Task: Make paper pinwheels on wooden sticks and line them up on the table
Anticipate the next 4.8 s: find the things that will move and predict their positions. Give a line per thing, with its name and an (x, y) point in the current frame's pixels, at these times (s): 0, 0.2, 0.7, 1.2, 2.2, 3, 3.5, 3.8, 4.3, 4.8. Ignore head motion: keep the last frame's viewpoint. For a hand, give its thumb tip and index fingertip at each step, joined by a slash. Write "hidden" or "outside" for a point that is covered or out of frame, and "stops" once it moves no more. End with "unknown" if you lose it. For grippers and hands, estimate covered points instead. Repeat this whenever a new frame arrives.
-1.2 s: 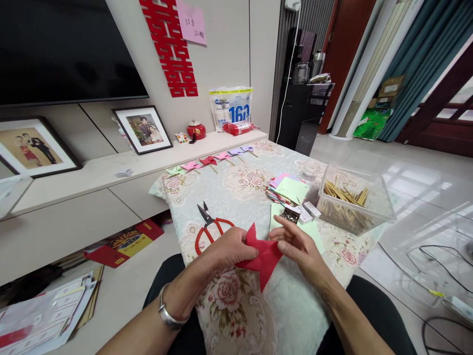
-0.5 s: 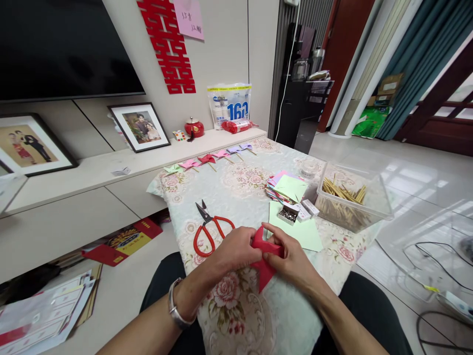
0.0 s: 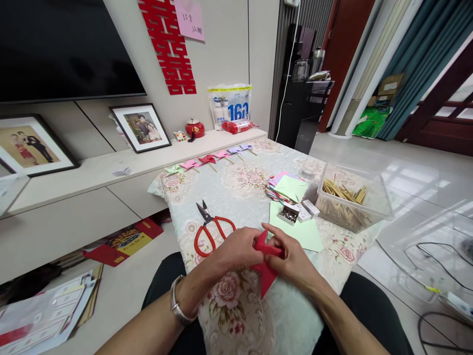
red paper pinwheel: (267, 255) (268, 254) (270, 243) (263, 246) (258, 241) stops
left hand: (261, 258)/(261, 254) (266, 247)/(262, 244) (277, 246)/(274, 236) (267, 242)/(264, 241) (262, 241)/(260, 242) (267, 245)/(263, 246) (262, 246)/(260, 246) (262, 247)/(262, 248) (260, 248)/(257, 249) (266, 247)/(261, 248)
right hand: (270, 257)/(260, 226) (271, 253)/(264, 222) (271, 242)/(274, 215) (269, 241)/(269, 221) (267, 252)/(266, 259) (272, 250)/(272, 258) (272, 252)/(270, 257) (273, 252)/(271, 258) (271, 251)/(269, 258) (269, 250)/(269, 257)

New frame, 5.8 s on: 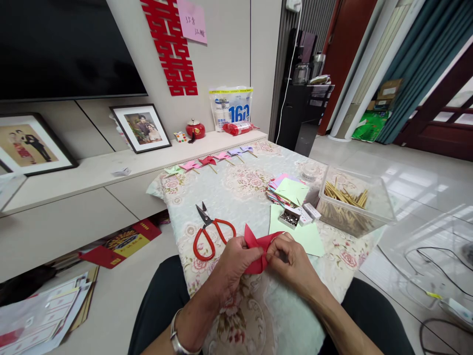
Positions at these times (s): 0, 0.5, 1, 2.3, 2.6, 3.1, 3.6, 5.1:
red paper pinwheel: (259, 248) (252, 226) (254, 217) (254, 218) (254, 219) (254, 219) (251, 218) (252, 222)
small metal pin: hidden hidden hidden hidden hidden (293, 207) (273, 224) (261, 224)
left hand: (265, 253)/(261, 252) (258, 225)/(254, 230) (258, 217)/(255, 222) (259, 218)/(257, 218) (258, 218)/(256, 219) (258, 218)/(256, 218) (255, 217)/(253, 220) (257, 221)/(257, 218)
right hand: (274, 257)/(272, 263) (284, 234)/(279, 234) (294, 217)/(287, 220) (293, 216)/(287, 218) (294, 217)/(287, 218) (293, 206)/(296, 209) (275, 226)/(276, 226) (266, 222)/(263, 228)

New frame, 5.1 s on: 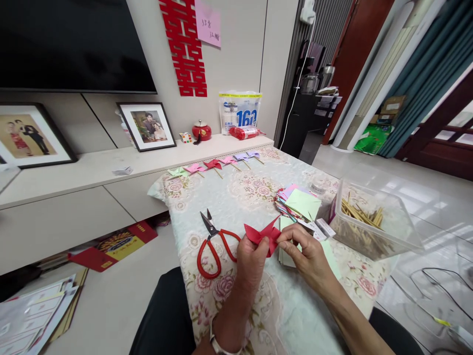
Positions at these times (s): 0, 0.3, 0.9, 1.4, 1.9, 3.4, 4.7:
left hand: (269, 237)/(268, 233) (270, 239)/(271, 238) (271, 239)/(272, 237) (271, 240)/(270, 243) (271, 240)/(269, 244) (274, 242)/(268, 242) (276, 240)/(271, 235)
right hand: (281, 240)/(278, 246) (275, 239)/(273, 247) (274, 238)/(274, 243) (275, 237)/(274, 246) (275, 238)/(275, 247) (274, 237)/(279, 227) (276, 239)/(284, 247)

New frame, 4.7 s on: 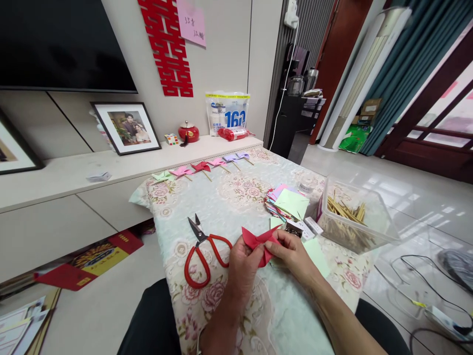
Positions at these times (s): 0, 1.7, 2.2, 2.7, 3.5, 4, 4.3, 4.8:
thin wooden stick: hidden hidden hidden (352, 202) (338, 203) hidden hidden hidden
right hand: (265, 241)/(274, 249) (330, 214)/(333, 212) (334, 210)/(339, 208) (365, 204)/(365, 215) (346, 206)/(343, 210) unknown

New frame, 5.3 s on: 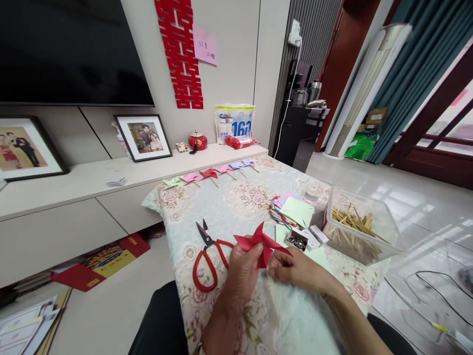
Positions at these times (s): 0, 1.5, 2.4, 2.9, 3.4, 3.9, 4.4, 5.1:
red paper pinwheel: (261, 246) (282, 308) (307, 303) (318, 304) (307, 320) (286, 348) (305, 316) (331, 298)
thin wooden stick: (272, 276) (268, 260) (260, 251) (272, 264) (266, 257) (263, 288) (261, 273) (257, 272)
left hand: (266, 244)/(261, 240) (253, 246)/(267, 251) (269, 247)/(271, 240) (278, 262)/(278, 260) (274, 256)/(273, 259) (263, 246)/(256, 248) unknown
right hand: (275, 276)/(282, 276) (285, 306)/(279, 295) (307, 313)/(304, 300) (322, 303)/(318, 295) (309, 321)/(304, 309) outside/(282, 338) (307, 321)/(301, 305) (327, 297)/(323, 289)

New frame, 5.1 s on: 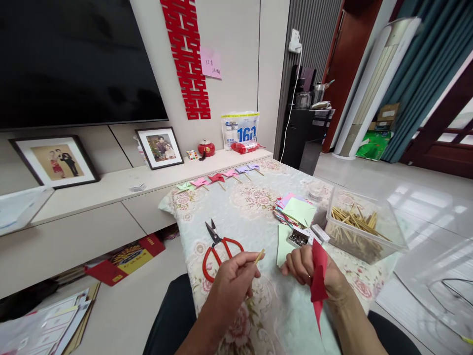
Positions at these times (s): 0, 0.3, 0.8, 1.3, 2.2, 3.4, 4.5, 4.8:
red paper pinwheel: (319, 283) (313, 289) (307, 291) (305, 292) (288, 285) (295, 288) (301, 287) (304, 290)
thin wooden stick: (256, 262) (256, 269) (256, 268) (257, 268) (266, 258) (279, 270) (282, 275) (283, 277)
left hand: (257, 262)/(264, 259) (264, 256)/(269, 258) (265, 253)/(266, 260) (264, 251)/(269, 255) (272, 254)/(269, 264) (284, 268)/(284, 273) (283, 274)/(293, 281) (283, 278)/(296, 283)
right hand: (314, 281)/(313, 277) (315, 285)/(308, 281) (307, 287)/(304, 279) (305, 291)/(302, 281) (290, 280)/(289, 286) (293, 270)/(289, 280) (298, 272)/(295, 269) (297, 271)/(290, 272)

